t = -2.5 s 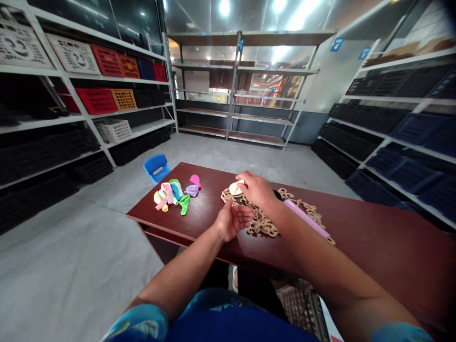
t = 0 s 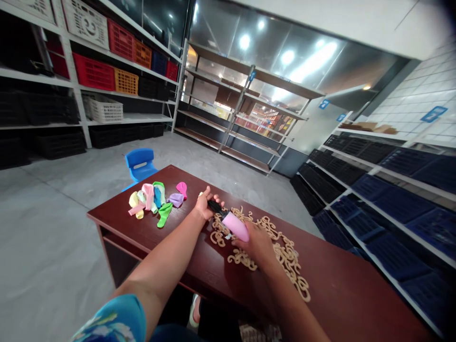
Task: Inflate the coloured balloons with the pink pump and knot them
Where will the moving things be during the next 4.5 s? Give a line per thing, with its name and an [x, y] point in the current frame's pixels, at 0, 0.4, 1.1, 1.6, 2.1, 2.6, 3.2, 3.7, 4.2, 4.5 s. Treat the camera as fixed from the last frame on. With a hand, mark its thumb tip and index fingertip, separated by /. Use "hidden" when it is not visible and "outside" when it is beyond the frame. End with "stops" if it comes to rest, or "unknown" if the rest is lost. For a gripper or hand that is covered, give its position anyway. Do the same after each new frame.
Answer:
pink balloon pump: [233, 224] [229, 211] [251, 208] [250, 206] [259, 209] [253, 209] [257, 209] [255, 206] stops
pale yellow balloon: [202, 195] [182, 202] [201, 182] [215, 146] [201, 150] [211, 169] [198, 151] [207, 157] [208, 153] [206, 164]
left hand: [209, 186]/[208, 199] [193, 184]/[197, 197] [216, 165]/[216, 177] [232, 155]/[230, 169] [221, 155]/[221, 163] [230, 171]/[229, 180] [221, 156]/[219, 163] [230, 163]/[228, 169] stops
right hand: [236, 239]/[242, 222] [240, 220]/[243, 210] [258, 220]/[258, 214] [251, 219]/[254, 214] [263, 218]/[264, 212] [257, 218]/[259, 214] [260, 219]/[262, 214] [257, 218]/[260, 213] [254, 220]/[257, 214] [253, 219]/[257, 214]

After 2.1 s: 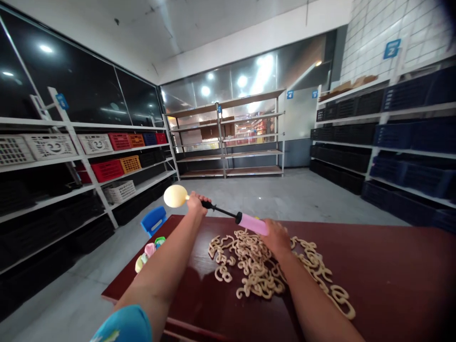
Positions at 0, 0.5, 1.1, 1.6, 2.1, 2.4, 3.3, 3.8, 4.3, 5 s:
pale yellow balloon: [175, 196] [191, 207] [174, 198] [182, 199] [182, 196] [183, 205] [175, 209] [176, 218] [162, 201] [180, 217]
left hand: [195, 191]/[197, 198] [210, 200]/[212, 209] [197, 192]/[197, 198] [206, 194]/[206, 200] [208, 194]/[207, 201] [205, 194]/[209, 201] [201, 198]/[203, 204] [204, 206]/[204, 211] [195, 199]/[195, 205] [208, 205]/[209, 212]
right hand: [265, 231]/[264, 224] [258, 234]/[259, 228] [262, 232]/[264, 227] [259, 233]/[259, 227] [256, 237]/[257, 228] [255, 236]/[257, 229] [261, 231]/[261, 223] [264, 230]/[264, 224] [267, 229]/[267, 221] [259, 233]/[259, 225]

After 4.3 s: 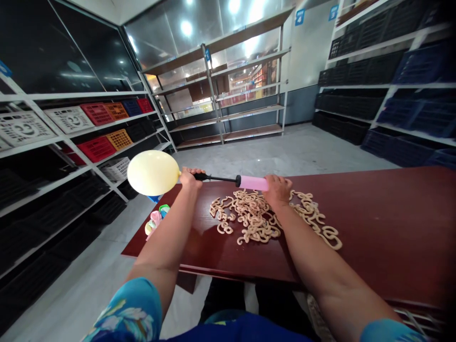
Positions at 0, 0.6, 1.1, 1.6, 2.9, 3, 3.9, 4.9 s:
pink balloon pump: [251, 182] [241, 188] [245, 187] [243, 187] [246, 186] [241, 190] [238, 191] [262, 201]
pale yellow balloon: [153, 173] [176, 186] [161, 184] [166, 173] [155, 170] [176, 192] stops
left hand: [188, 166]/[189, 173] [203, 172]/[205, 177] [188, 167]/[189, 174] [195, 168]/[197, 175] [187, 170]/[187, 176] [201, 177]/[201, 182] [198, 175]/[200, 181] [207, 186]/[210, 196]
right hand: [265, 186]/[265, 180] [257, 191]/[257, 184] [258, 191]/[259, 185] [259, 191]/[259, 184] [261, 190]/[262, 184] [257, 192]/[258, 187] [254, 195]/[256, 188] [279, 210]/[265, 190]

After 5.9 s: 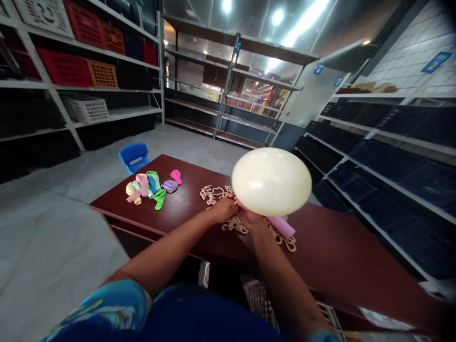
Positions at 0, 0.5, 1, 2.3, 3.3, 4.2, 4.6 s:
pale yellow balloon: [271, 181] [267, 177] [215, 156] [212, 163] [220, 164] [219, 171] [222, 171]
left hand: [243, 206]/[240, 212] [238, 201]/[237, 210] [201, 174]/[202, 179] [205, 178]/[205, 182] [221, 178]/[223, 182] [222, 187]/[222, 194] [224, 181]/[220, 184]
right hand: [236, 199]/[232, 195] [238, 199]/[232, 196] [220, 187]/[217, 187] [239, 171]/[236, 174] [230, 184]/[228, 184] [226, 170]/[226, 170] [241, 175]/[232, 183]

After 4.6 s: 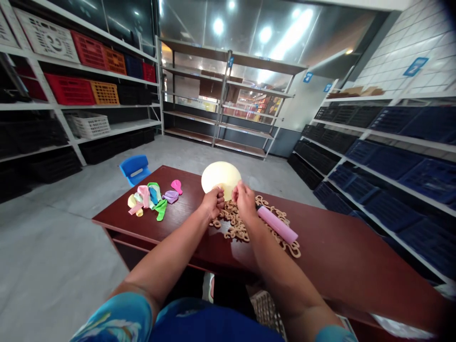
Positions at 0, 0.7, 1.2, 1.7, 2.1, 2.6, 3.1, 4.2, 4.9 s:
pale yellow balloon: [221, 179] [214, 165] [235, 176] [231, 179] [225, 178] [226, 179] [229, 178] [222, 180] [246, 171]
left hand: [224, 189]/[220, 191] [227, 189]/[226, 191] [220, 190]/[222, 198] [223, 193]/[225, 201] [225, 194]/[227, 200] [228, 194]/[231, 201] [224, 194]/[226, 201] [232, 201]/[230, 207] [179, 199]/[173, 197]
right hand: [240, 182]/[231, 190] [228, 196]/[225, 198] [232, 196]/[225, 196] [230, 194]/[227, 193] [228, 198]/[229, 196] [232, 196]/[233, 197] [229, 196]/[227, 194] [239, 189]/[238, 190] [249, 175]/[252, 172]

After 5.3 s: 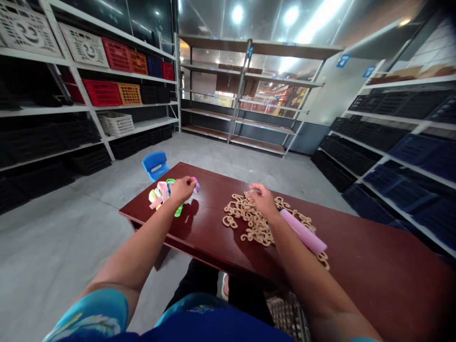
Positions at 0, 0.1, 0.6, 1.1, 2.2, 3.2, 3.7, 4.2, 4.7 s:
pink balloon pump: [299, 229] [299, 229] [299, 229] [287, 215] [280, 228] [271, 226] [271, 201] [292, 211] [287, 206]
lilac balloon: [195, 186] [207, 184] [239, 204] [221, 203] [228, 199] [240, 203] [231, 186] [230, 167] [238, 165]
left hand: [196, 183]/[194, 186] [202, 181]/[203, 185] [238, 214]/[236, 214] [233, 197]/[234, 196] [238, 191]/[237, 188] [236, 188]/[238, 193] [238, 170]/[240, 169] [243, 165]/[242, 166] [249, 165]/[247, 167]
right hand: [251, 192]/[250, 187] [243, 193]/[240, 192] unknown

